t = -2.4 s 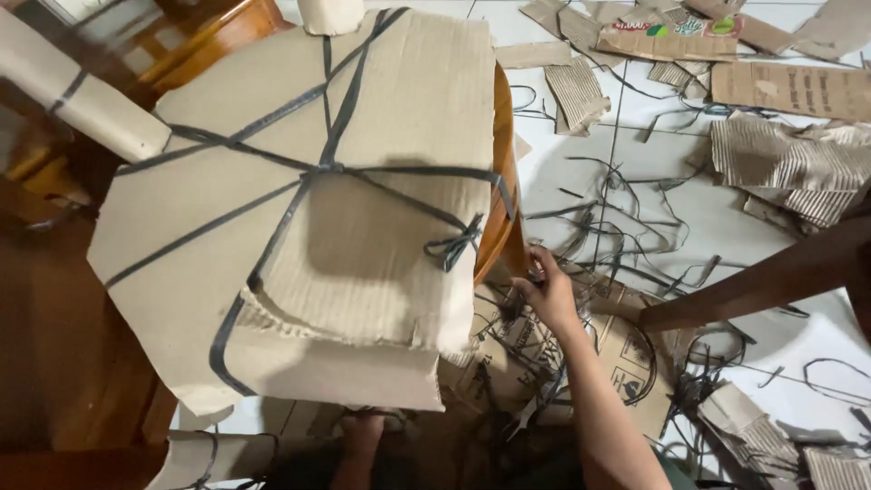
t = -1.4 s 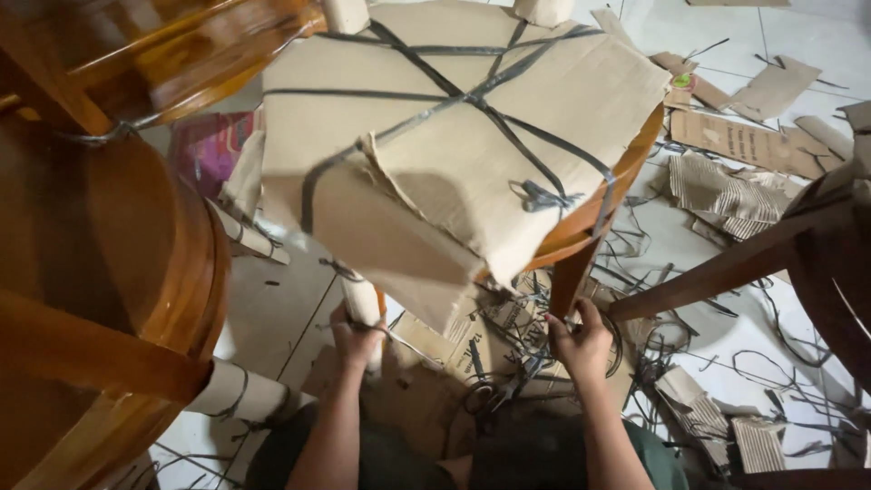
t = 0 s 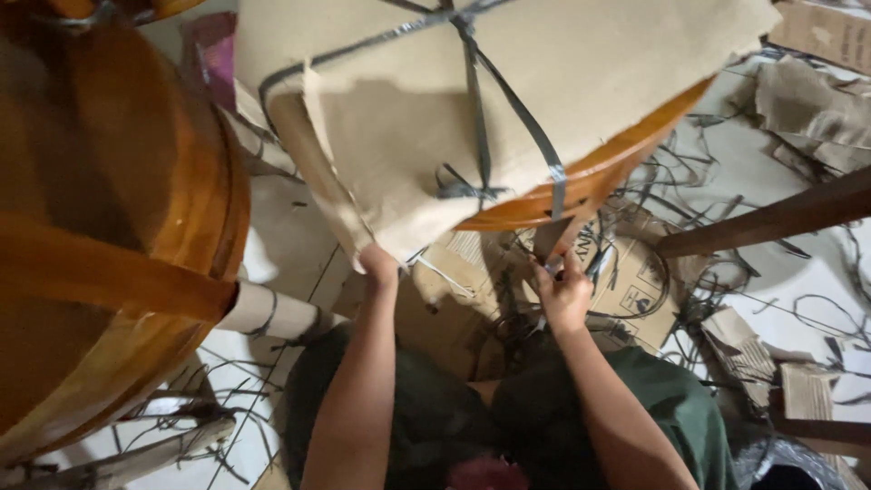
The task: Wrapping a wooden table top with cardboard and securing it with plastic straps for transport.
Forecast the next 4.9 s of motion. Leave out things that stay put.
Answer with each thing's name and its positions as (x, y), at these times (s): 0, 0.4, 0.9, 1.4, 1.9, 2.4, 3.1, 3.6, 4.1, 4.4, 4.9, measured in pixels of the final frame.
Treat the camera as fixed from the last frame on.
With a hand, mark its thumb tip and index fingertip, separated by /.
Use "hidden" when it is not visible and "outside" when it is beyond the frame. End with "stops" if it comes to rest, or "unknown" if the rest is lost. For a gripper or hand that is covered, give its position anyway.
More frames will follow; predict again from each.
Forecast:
wooden chair with cardboard-covered seat: (490, 95) (518, 86) (463, 120) (407, 148) (372, 152) (364, 135) stops
curved piece of cardboard: hidden hidden hidden hidden hidden hidden (740, 343) (759, 368) (794, 384) (788, 366) (735, 359)
left hand: (365, 223)/(360, 214) (409, 233)/(347, 214) (493, 343)/(493, 319) (499, 346)/(506, 340) (506, 344)/(507, 331) (546, 337)/(556, 326) (714, 326)/(672, 306) (713, 358)/(704, 353) (748, 384)/(731, 370) (775, 401)/(738, 398) (708, 340)/(699, 324)
right hand: (530, 261)/(553, 261) (523, 256)/(548, 257) (540, 276)/(559, 258) (523, 276)/(554, 253) (505, 289)/(543, 253) (574, 313)/(579, 295) (720, 403)/(726, 390) (731, 398)/(752, 389) (811, 436)/(852, 456) (803, 416)/outside (821, 411)/(853, 441)

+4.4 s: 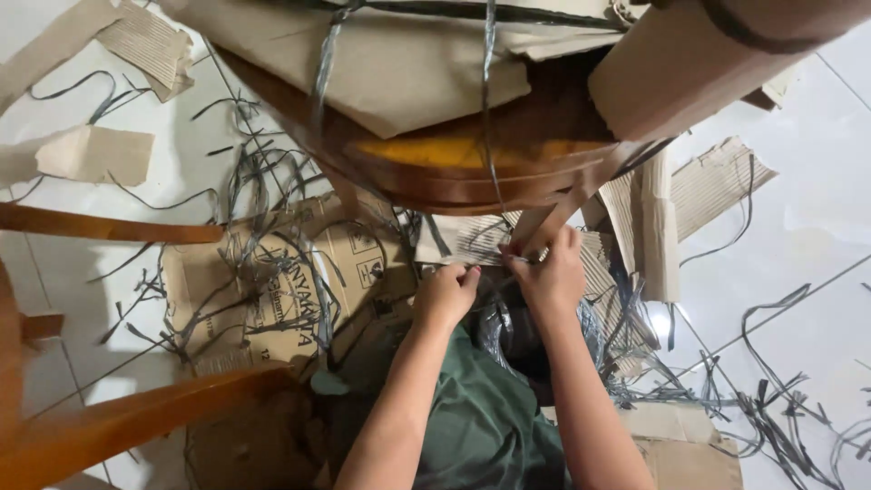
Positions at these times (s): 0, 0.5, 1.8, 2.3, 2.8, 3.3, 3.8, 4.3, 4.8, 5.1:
curved piece of cardboard: (463, 240) (464, 242) (529, 351) (585, 338) (580, 346) (603, 428) outside outside outside (189, 460)
long corrugated cardboard strip: (623, 218) (623, 218) (623, 218) (623, 218) (634, 196) (765, 264) (451, 324) (165, 281) (241, 240) (242, 261)
shorter corrugated cardboard strip: (599, 272) (599, 272) (599, 272) (599, 272) (568, 212) (635, 224) (567, 290) (306, 240) (341, 255) (352, 248)
left hand: (479, 272)/(470, 287) (439, 248)/(428, 239) (525, 430)/(531, 439) (656, 435)/(663, 442) (658, 449)/(662, 458) outside outside outside (162, 482)/(170, 489) (158, 459)/(170, 459)
right hand: (507, 259)/(553, 228) (511, 244)/(538, 247) (595, 280)/(613, 268) (585, 316)/(628, 270) (607, 286)/(607, 281) (635, 370)/(631, 358) (423, 427)/(452, 447) (264, 364)/(268, 349) (281, 332)/(296, 272) (273, 396)/(231, 370)

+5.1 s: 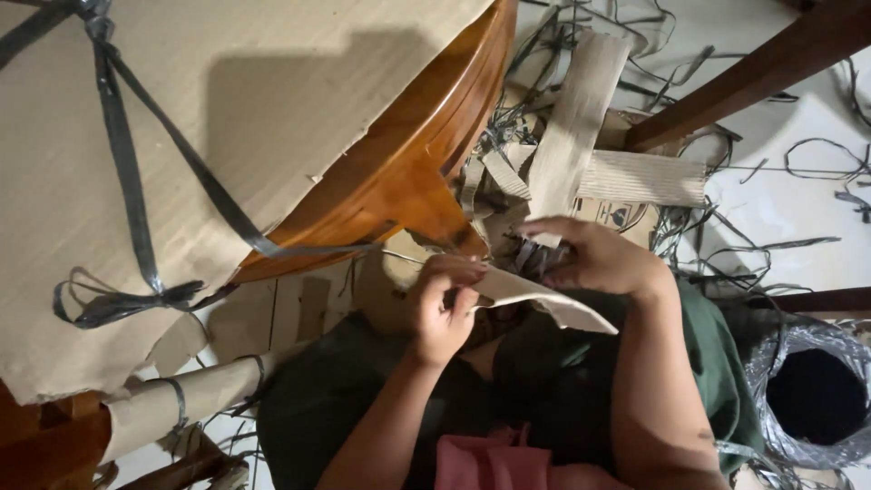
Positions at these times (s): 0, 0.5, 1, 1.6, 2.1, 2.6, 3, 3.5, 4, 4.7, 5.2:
curved piece of cardboard: (524, 294) (472, 324) (468, 223) (455, 228) (462, 220) (454, 225) (459, 223) (459, 233) stops
length of black plastic strap: (533, 253) (525, 243) (516, 232) (512, 233) (508, 224) (507, 219) (523, 224) (541, 244) (520, 277) (476, 292) (444, 302)
left hand: (473, 270)/(477, 277) (462, 264)/(464, 236) (435, 274)/(425, 259) (510, 324)/(510, 281) (463, 309)/(441, 305) (422, 247)/(394, 248) (430, 262)/(363, 244) (544, 299)/(518, 258) (464, 295)/(469, 300) (417, 312)/(436, 325) (404, 302)/(421, 319)
right hand: (545, 277)/(512, 226) (461, 316)/(448, 260) (460, 245)/(493, 239) (463, 244)/(486, 238) (471, 240)/(493, 227) (465, 236)/(496, 214) (485, 249)/(524, 221) (632, 198)/(528, 212) (529, 228)/(528, 226) (516, 266)/(501, 255) (472, 312)/(461, 311)

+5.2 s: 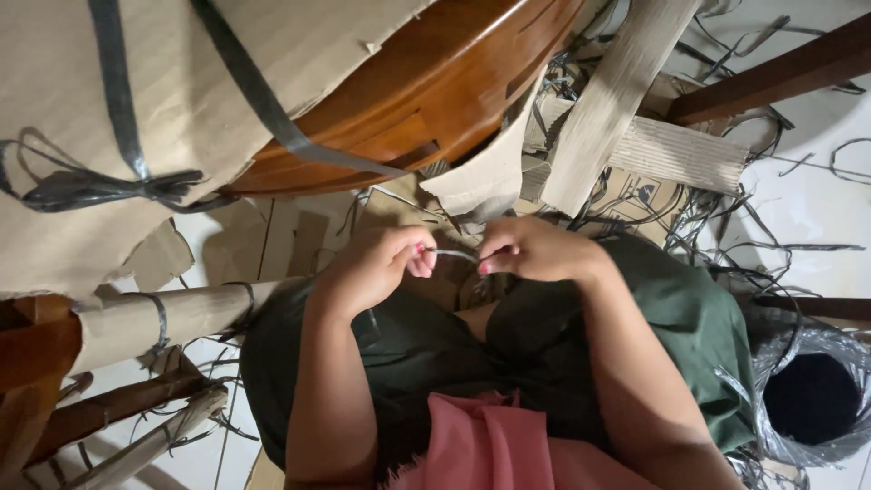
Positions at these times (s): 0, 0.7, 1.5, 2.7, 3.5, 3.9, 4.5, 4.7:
curved piece of cardboard: (486, 177) (486, 177) (486, 177) (486, 166) (480, 161) (464, 161) (471, 157) (474, 157)
length of black plastic strap: (456, 255) (577, 83) (531, 143) (487, 215) (523, 190) (534, 195) (505, 203) (524, 185)
left hand: (415, 248)/(431, 269) (403, 214)/(405, 201) (368, 179)/(366, 180) (563, 297)/(549, 304) (492, 201)/(505, 196) (497, 185)/(503, 181) (509, 201)/(520, 175) (501, 185)/(522, 175)
right hand: (483, 269)/(471, 267) (645, 101)/(648, 91) (544, 117)/(542, 106) (448, 171)/(511, 175) (529, 189)/(523, 226) (508, 204)/(568, 186) (482, 251)/(520, 240) (566, 187)/(543, 161)

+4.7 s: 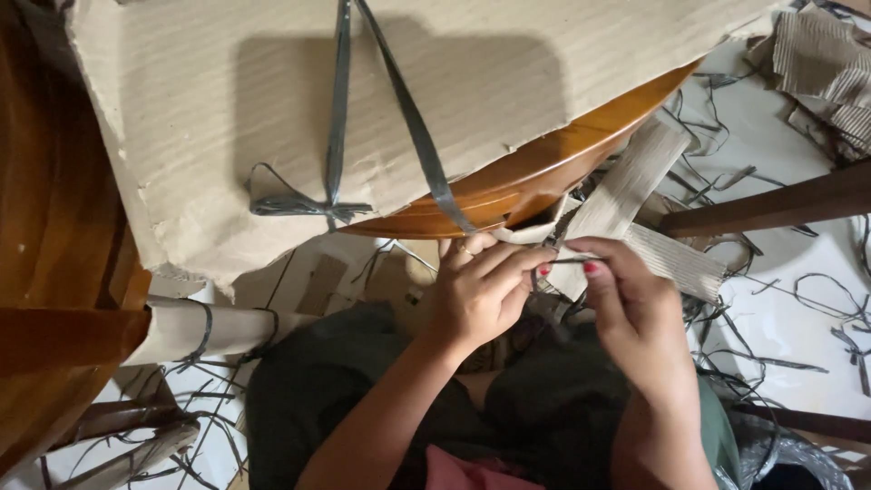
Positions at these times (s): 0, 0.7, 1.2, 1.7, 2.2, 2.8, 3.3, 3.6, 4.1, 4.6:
curved piece of cardboard: (531, 231) (532, 229) (534, 230) (531, 232) (532, 233) (512, 245) stops
length of black plastic strap: (555, 261) (535, 268) (534, 269) (538, 266) (542, 266) (524, 278) (511, 255) (517, 237) (519, 242) (511, 258)
left hand: (537, 258)/(556, 252) (523, 261)/(546, 261) (528, 270)/(547, 265) (524, 273)/(533, 283) (526, 274)/(531, 285) (522, 290)/(518, 293) (477, 252)/(469, 261) (473, 239)/(457, 252) (475, 223)/(475, 233) (461, 240)/(457, 239)
right hand: (591, 268)/(572, 245) (551, 286)/(542, 252) (528, 268)/(532, 263) (548, 265)/(535, 247) (537, 283)/(556, 244) (543, 270)/(550, 262) (566, 265)/(550, 283) (585, 223)/(560, 228) (555, 247)/(559, 257) (511, 336)/(514, 345)

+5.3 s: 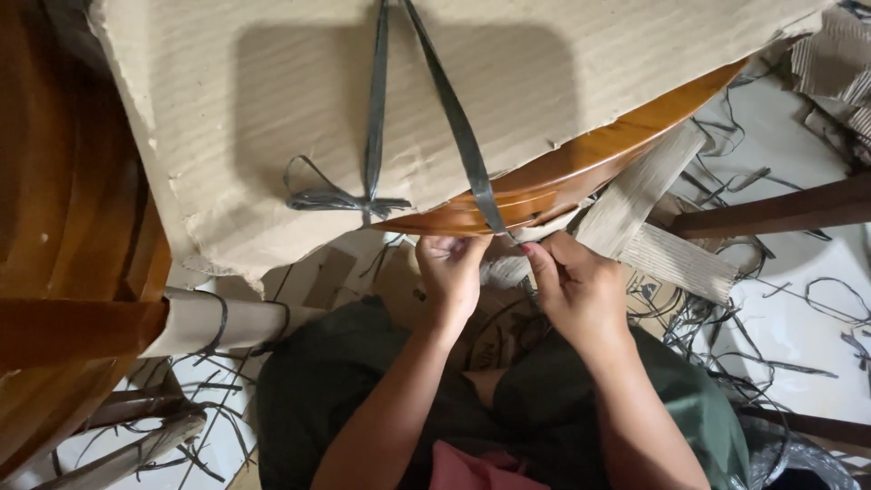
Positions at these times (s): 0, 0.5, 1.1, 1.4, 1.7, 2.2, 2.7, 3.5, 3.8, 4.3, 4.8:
length of black plastic strap: (510, 241) (512, 243) (535, 254) (540, 258) (525, 255) (530, 253) (515, 236) (513, 240) (512, 243) stops
left hand: (488, 236)/(471, 229) (519, 246)/(510, 246) (506, 251)/(512, 245) (513, 268)/(525, 243) (511, 258)/(528, 246) (506, 248)/(506, 247) (502, 243)/(497, 238) (509, 262)/(504, 243) (503, 249)/(492, 245) (515, 259)/(475, 214) (514, 261)/(458, 203)
right hand: (529, 244)/(536, 270) (529, 246)/(532, 267) (555, 292)/(561, 310) (528, 340)/(520, 322) (528, 278)/(545, 244) (536, 277)/(556, 257) (537, 249)/(520, 249) (540, 247)/(520, 246) (533, 250)/(520, 248) (527, 248)/(520, 254) (522, 247)/(521, 254)

